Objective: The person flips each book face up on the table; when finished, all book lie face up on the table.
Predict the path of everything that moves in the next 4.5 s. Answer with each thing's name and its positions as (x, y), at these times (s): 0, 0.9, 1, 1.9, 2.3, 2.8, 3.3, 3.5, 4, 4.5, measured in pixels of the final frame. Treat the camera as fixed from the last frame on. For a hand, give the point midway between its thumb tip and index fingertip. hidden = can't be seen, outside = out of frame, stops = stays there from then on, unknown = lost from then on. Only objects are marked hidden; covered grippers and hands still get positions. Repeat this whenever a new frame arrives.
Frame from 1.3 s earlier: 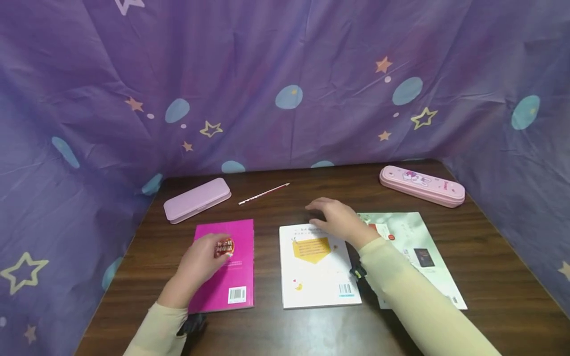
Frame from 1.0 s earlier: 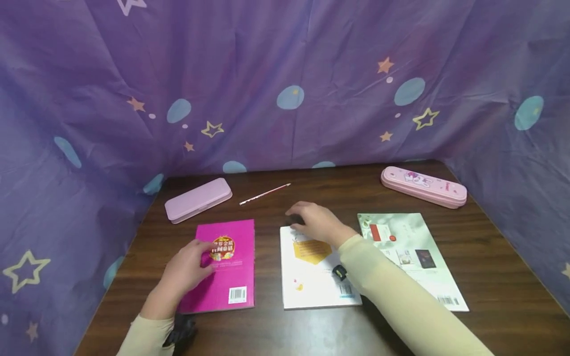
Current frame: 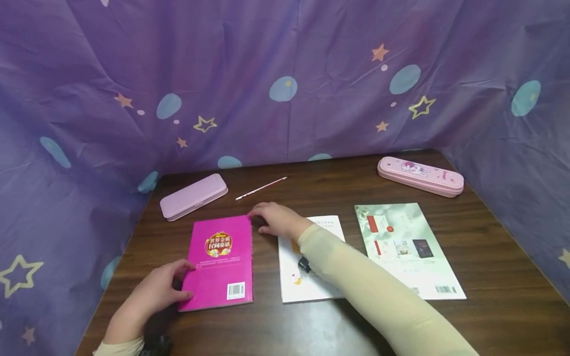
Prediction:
magenta fairy tale book: (219, 261) (219, 260) (220, 259) (215, 250) (215, 239) (215, 222) (208, 214) (212, 222) (215, 241) (219, 256)
left hand: (205, 280) (200, 292) (200, 291) (198, 282) (189, 269) (180, 250) (168, 236) (172, 240) (178, 256) (191, 280)
right hand: (262, 222) (255, 225) (255, 224) (258, 214) (261, 207) (267, 199) (266, 193) (266, 199) (262, 213) (256, 220)

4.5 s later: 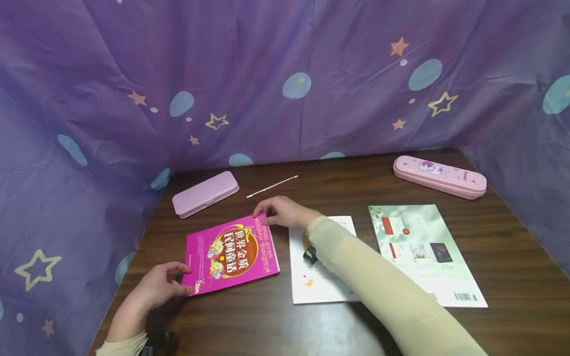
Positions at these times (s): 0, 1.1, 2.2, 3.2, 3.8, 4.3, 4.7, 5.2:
left hand: (202, 278) (208, 237) (206, 249) (202, 267) (202, 277) (203, 279) (236, 257) (269, 248)
right hand: (267, 219) (281, 253) (280, 242) (276, 224) (271, 216) (273, 218) (308, 221) (349, 225)

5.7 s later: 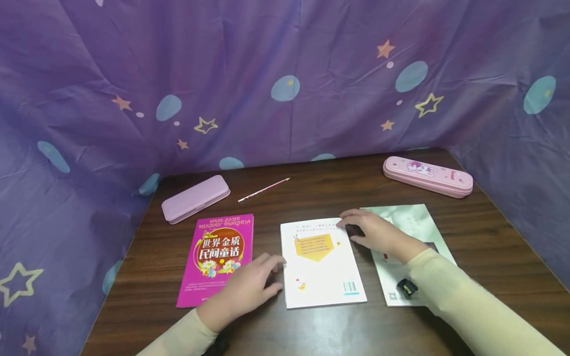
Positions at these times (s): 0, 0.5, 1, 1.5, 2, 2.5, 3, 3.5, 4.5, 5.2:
white book with orange bear cover: (318, 261) (318, 261) (319, 261) (318, 260) (313, 258) (309, 253) (307, 237) (307, 229) (307, 241) (310, 254)
left hand: (292, 271) (299, 287) (299, 292) (296, 291) (293, 288) (287, 280) (276, 267) (272, 257) (270, 253) (281, 273)
right hand: (351, 230) (350, 230) (350, 230) (350, 230) (344, 224) (345, 221) (348, 208) (353, 201) (350, 215) (343, 226)

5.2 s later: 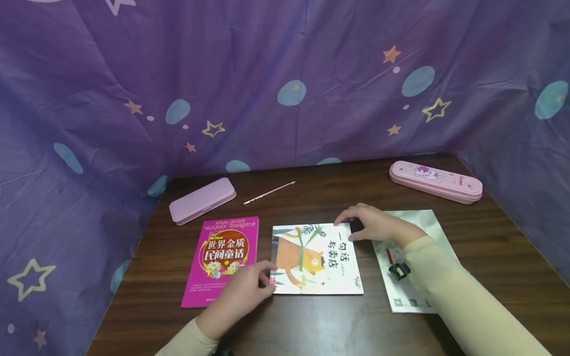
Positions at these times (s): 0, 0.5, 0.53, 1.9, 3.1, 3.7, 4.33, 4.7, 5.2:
left hand: (284, 276) (289, 281) (290, 281) (282, 241) (282, 250) (283, 258) (282, 269) (285, 276) (291, 280)
right hand: (348, 230) (345, 227) (345, 226) (358, 257) (363, 254) (360, 241) (356, 231) (353, 226) (348, 219)

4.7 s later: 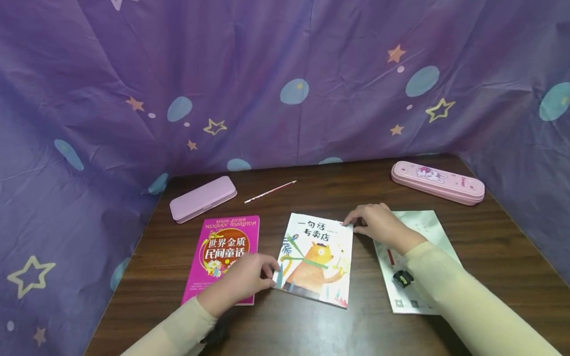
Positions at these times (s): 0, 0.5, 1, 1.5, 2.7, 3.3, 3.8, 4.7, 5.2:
white and pale green magazine: (419, 260) (419, 260) (419, 260) (419, 260) (419, 260) (419, 260) (419, 260) (420, 252) (419, 239)
left hand: (286, 275) (292, 279) (294, 280) (310, 275) (394, 286) (401, 296) (398, 295) (391, 292) (383, 277)
right hand: (354, 226) (350, 219) (352, 219) (392, 216) (440, 221) (439, 222) (440, 220) (444, 210) (449, 203)

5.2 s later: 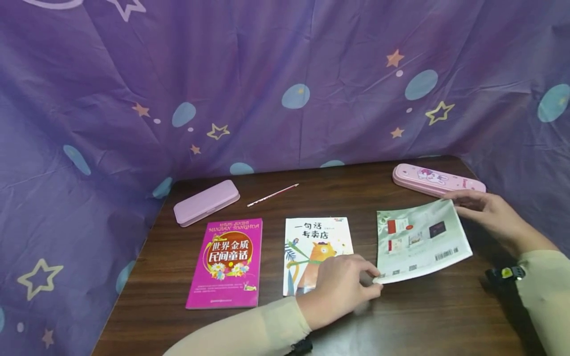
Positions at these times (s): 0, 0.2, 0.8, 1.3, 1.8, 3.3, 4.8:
white and pale green magazine: (420, 240) (420, 233) (422, 220) (419, 234) (421, 252) stops
left hand: (385, 278) (382, 271) (380, 257) (380, 253) (381, 265) (372, 253) (373, 235)
right hand: (450, 204) (454, 198) (461, 187) (455, 204) (453, 224) (462, 244) (480, 272)

